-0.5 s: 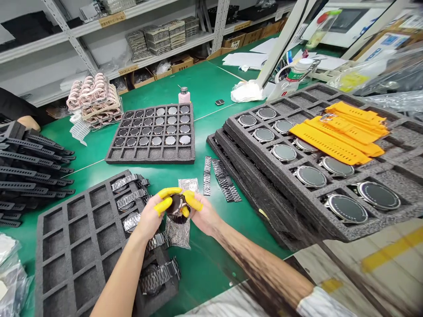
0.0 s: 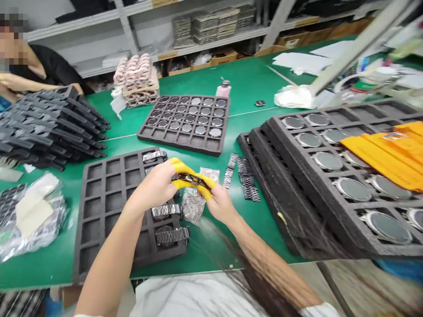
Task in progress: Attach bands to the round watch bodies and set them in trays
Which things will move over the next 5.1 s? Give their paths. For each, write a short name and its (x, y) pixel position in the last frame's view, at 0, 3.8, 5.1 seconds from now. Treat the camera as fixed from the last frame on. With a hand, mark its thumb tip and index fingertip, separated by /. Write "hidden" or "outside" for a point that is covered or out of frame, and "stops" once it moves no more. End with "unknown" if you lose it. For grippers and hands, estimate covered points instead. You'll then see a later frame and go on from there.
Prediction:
black metal link band: (230, 172) (188, 173) (195, 195)
left hand: (185, 180)/(194, 176) (195, 160)/(195, 161) (207, 188)/(217, 188)
right hand: (197, 188)/(190, 178) (196, 179)/(197, 179) (218, 181)/(213, 178)

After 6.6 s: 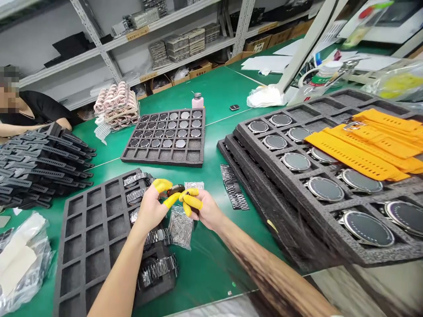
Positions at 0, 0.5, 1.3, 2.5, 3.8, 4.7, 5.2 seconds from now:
round black watch body: (174, 190) (176, 196) (176, 199) (156, 188) (174, 198) (174, 196) (172, 195)
black metal link band: (192, 208) (187, 212) (188, 210) hidden (176, 213) (178, 206) (175, 208)
left hand: (177, 195)/(176, 192) (170, 201)/(186, 188) (180, 203)/(188, 192) (168, 191)/(165, 188) (187, 204)/(188, 193) (167, 200)/(182, 186) (167, 198)/(179, 185)
right hand: (184, 195)/(182, 202) (178, 203)/(180, 211) (182, 198)/(182, 206) (178, 203)/(180, 199) (184, 192)/(187, 186) (180, 197)/(180, 205) (181, 197)/(179, 203)

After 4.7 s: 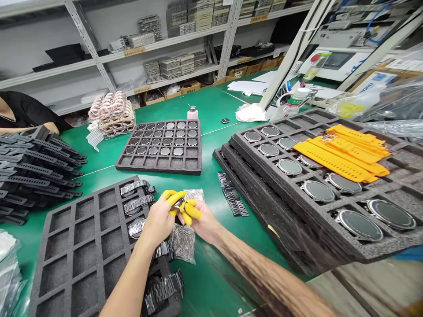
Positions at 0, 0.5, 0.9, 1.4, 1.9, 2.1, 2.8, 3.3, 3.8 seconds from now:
left hand: (169, 209)/(185, 194) (168, 208)/(181, 194) (168, 206)/(180, 193) (167, 207)/(180, 196) (167, 207)/(180, 195) (167, 207)/(180, 194) (168, 212)/(186, 196) (179, 210)/(188, 196) (182, 203)/(185, 198)
right hand: (187, 205)/(184, 214) (187, 205)/(183, 211) (185, 209)/(184, 207) (196, 198)/(187, 205) (197, 193)/(188, 206) (191, 199)/(186, 209) (181, 211)/(180, 219) (185, 200)/(184, 209) (187, 203)/(183, 211)

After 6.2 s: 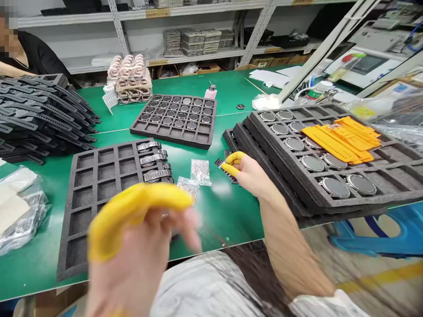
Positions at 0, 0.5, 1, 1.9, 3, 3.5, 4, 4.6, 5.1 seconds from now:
round black watch body: (192, 125) (192, 125) (192, 125) (192, 125) (191, 121) (195, 134) (190, 160) (193, 164) (196, 165)
black metal link band: (226, 169) (181, 143) (185, 151) (194, 163) (218, 163) (221, 165) (207, 176) stops
left hand: (193, 216)/(197, 171) (188, 149)/(192, 152) (193, 144)/(193, 145) (202, 152)/(200, 159) (194, 126)/(190, 122) (201, 133)/(194, 134) (196, 165)/(194, 160) (185, 169)/(200, 159) (195, 169)/(205, 157)
right hand: (218, 165)/(224, 165) (191, 184)/(189, 182) (189, 177)/(191, 178) (202, 159)/(202, 159) (217, 146)/(209, 155) (221, 148)/(209, 158) (201, 165)/(195, 173) (194, 168)/(196, 177) (201, 162)/(197, 173)

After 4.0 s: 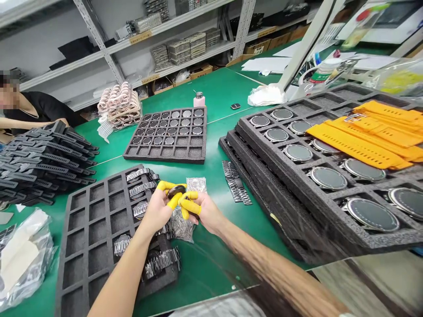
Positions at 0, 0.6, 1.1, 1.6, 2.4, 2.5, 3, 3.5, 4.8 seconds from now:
round black watch body: (176, 191) (178, 195) (180, 197) (166, 192) (149, 186) (147, 186) (166, 190) (180, 196) (176, 197)
black metal link band: (192, 211) (190, 210) (193, 211) (190, 209) (162, 198) (159, 199) hidden hidden (184, 194)
left hand: (182, 196)/(180, 189) (173, 200)/(187, 188) (180, 202)/(190, 188) (172, 189)/(168, 185) (162, 182)/(158, 187) (160, 182)/(157, 187) (173, 193)/(171, 184) (178, 201)/(182, 185) (190, 203)/(188, 193)
right hand: (182, 201)/(181, 206) (177, 204)/(183, 211) (182, 196)/(184, 206) (180, 206)/(178, 204) (183, 215)/(181, 211) (185, 215)/(184, 214) (183, 201)/(187, 205) (192, 192)/(193, 194) (183, 196)/(181, 192)

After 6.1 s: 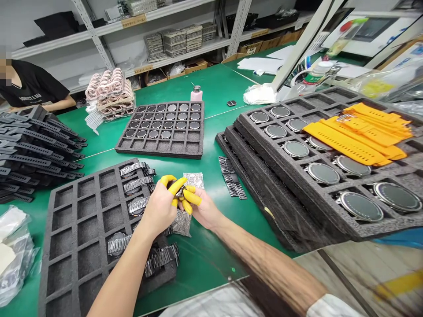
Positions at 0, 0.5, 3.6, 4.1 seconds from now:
round black watch body: (179, 189) (180, 195) (119, 217) (119, 217)
black metal link band: (182, 202) (187, 206) (128, 211) (128, 211)
black metal link band: hidden hidden (204, 282) outside
left hand: (172, 197)/(185, 180) (182, 196)/(190, 187) (217, 301)/(230, 296) outside

